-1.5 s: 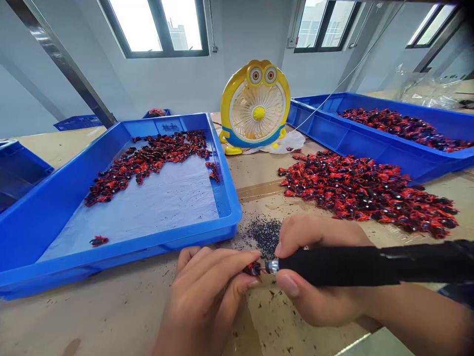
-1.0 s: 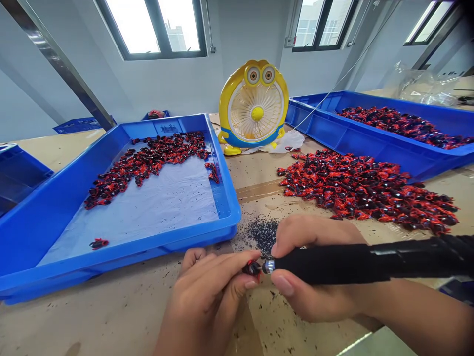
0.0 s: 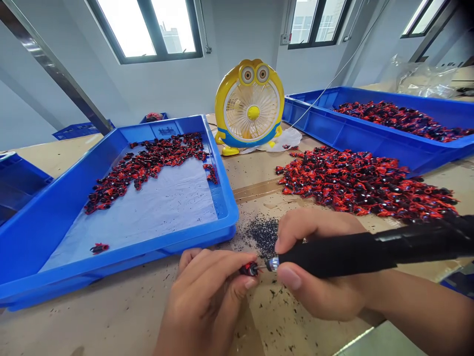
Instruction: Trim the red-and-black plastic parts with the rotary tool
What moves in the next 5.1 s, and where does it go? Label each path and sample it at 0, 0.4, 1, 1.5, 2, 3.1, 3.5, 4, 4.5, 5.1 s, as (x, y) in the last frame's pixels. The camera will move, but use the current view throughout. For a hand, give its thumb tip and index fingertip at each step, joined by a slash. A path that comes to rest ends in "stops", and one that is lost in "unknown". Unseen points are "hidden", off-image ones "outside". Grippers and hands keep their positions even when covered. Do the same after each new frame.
black rotary tool: (368, 252) (368, 252) (364, 242) (369, 242) (368, 244) (378, 241) (376, 244) (367, 252) (365, 259) (357, 258)
red-and-black plastic part: (250, 269) (246, 266) (243, 259) (245, 262) (246, 264) (247, 268) (245, 263) (247, 264) (250, 265) (254, 267)
left hand: (244, 274)/(255, 261) (243, 272)/(253, 258) (240, 269)/(248, 254) (240, 269)/(250, 255) (241, 269)/(251, 257) (240, 272)/(252, 257) (241, 266)/(249, 253) (240, 269)/(248, 255) (241, 270)/(251, 258) (242, 269)/(254, 262)
right hand: (274, 262)/(280, 255) (273, 257)/(275, 256) (271, 248)/(273, 251) (267, 251)/(276, 254) (269, 255)/(275, 253) (288, 249)/(300, 244) (289, 251)/(300, 246) (284, 256)/(296, 250) (279, 263)/(288, 259) (271, 257)/(279, 260)

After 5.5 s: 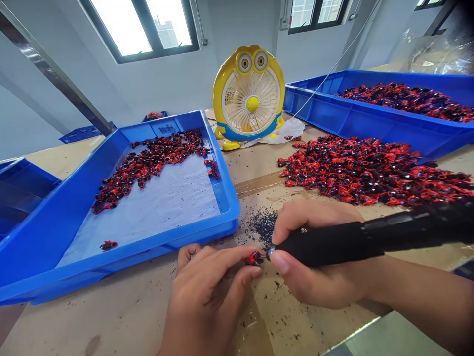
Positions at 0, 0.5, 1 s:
black rotary tool: (363, 240) (385, 224) (385, 227)
right hand: (269, 253)/(280, 250) (295, 235)/(307, 234) (294, 240)/(307, 237)

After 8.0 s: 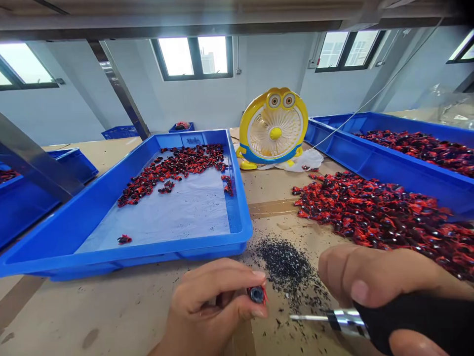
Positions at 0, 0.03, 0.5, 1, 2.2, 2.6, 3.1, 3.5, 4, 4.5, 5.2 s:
black rotary tool: (407, 321) (407, 321) (400, 322) (394, 322) (379, 326) (378, 327) (385, 328) (386, 321) (386, 320) (379, 322) (386, 323)
red-and-black plastic part: (257, 295) (256, 293) (266, 300) (270, 305) (269, 308) (271, 310) (270, 307) (269, 305) (268, 303) (269, 306) (274, 308)
left hand: (269, 305)/(270, 282) (269, 307)/(268, 282) (278, 314)/(278, 293) (281, 315)/(279, 294) (275, 309)/(276, 289) (279, 313)/(276, 298) (278, 313)/(275, 296) (276, 311)/(276, 294) (277, 309)/(277, 295) (275, 309)/(275, 293) (282, 313)/(280, 296)
right hand: (399, 337)/(357, 298) (399, 337)/(357, 298) (386, 337)/(347, 305) (347, 334)/(337, 307) (314, 335)/(321, 307) (313, 330)/(319, 307) (301, 319)/(315, 303) (299, 317)/(316, 304) (298, 315)/(313, 303) (297, 313)/(314, 305) (317, 311)/(318, 302)

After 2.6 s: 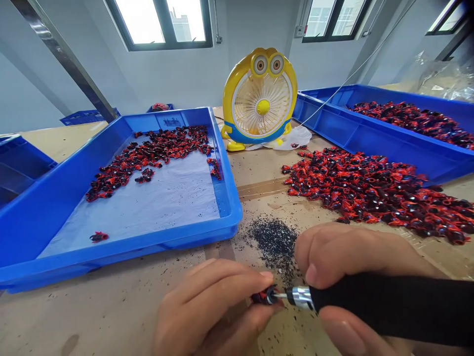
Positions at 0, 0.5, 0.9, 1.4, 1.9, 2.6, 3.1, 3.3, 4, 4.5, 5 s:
black rotary tool: (385, 307) (393, 306) (391, 298) (391, 295) (384, 299) (396, 302) hidden (442, 310) (429, 307) (408, 327) (412, 315)
red-and-black plastic part: (264, 296) (263, 292) (262, 290) (261, 288) (262, 291) (267, 293) (264, 285) stops
left hand: (273, 297)/(269, 282) (271, 296)/(268, 280) (270, 294)/(269, 278) (270, 292)/(270, 278) (268, 293)/(268, 277) (276, 297)/(274, 279) (274, 291)/(270, 272) (271, 282)/(269, 271) (274, 292)/(270, 275) (271, 289)/(271, 274) (267, 286)/(270, 274)
right hand: (312, 318)/(317, 289) (297, 305)/(313, 287) (296, 303)/(314, 286) (294, 299)/(310, 285) (293, 299)/(311, 288) (318, 298)/(315, 284) unknown

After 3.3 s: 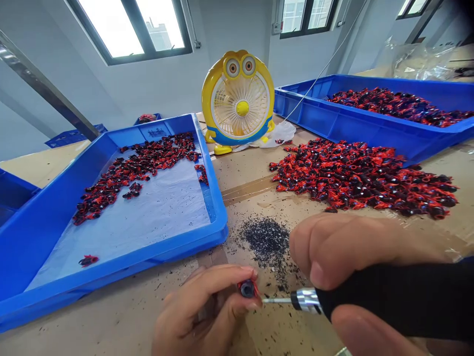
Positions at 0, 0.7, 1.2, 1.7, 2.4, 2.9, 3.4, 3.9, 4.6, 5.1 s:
black rotary tool: (389, 299) (376, 297) (367, 318) (366, 306) (362, 305) (359, 302) (358, 295) (357, 296) (357, 285) (359, 278)
left hand: (256, 286)/(254, 275) (260, 295)/(255, 279) (258, 292)/(255, 278) stops
right hand: (338, 306)/(325, 287) (308, 298)/(296, 288) (256, 347)/(280, 291) (288, 300)/(292, 302) (272, 299)/(285, 296) (267, 302)/(285, 298) (265, 328)/(283, 292) (275, 284)/(284, 286) (271, 286)/(282, 282) (269, 282)/(280, 277)

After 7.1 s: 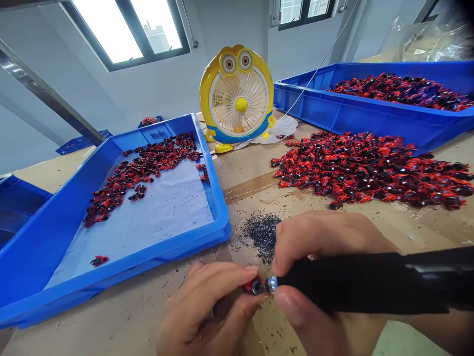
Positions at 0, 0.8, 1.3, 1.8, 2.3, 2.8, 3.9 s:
black rotary tool: (369, 283) (370, 279) (371, 271) (382, 266) (374, 276) (362, 278) (351, 280)
left hand: (251, 282)/(256, 275) (247, 282)/(253, 273) (243, 279)/(248, 272) (256, 279)/(250, 269) (263, 284)/(247, 276) (258, 280)/(252, 278) (248, 271)/(253, 274)
right hand: (269, 282)/(280, 278) (261, 295)/(281, 277) (280, 284)/(296, 279) (277, 323)/(300, 267) (320, 286)/(304, 268) (300, 293)/(299, 277) (267, 277)/(276, 281)

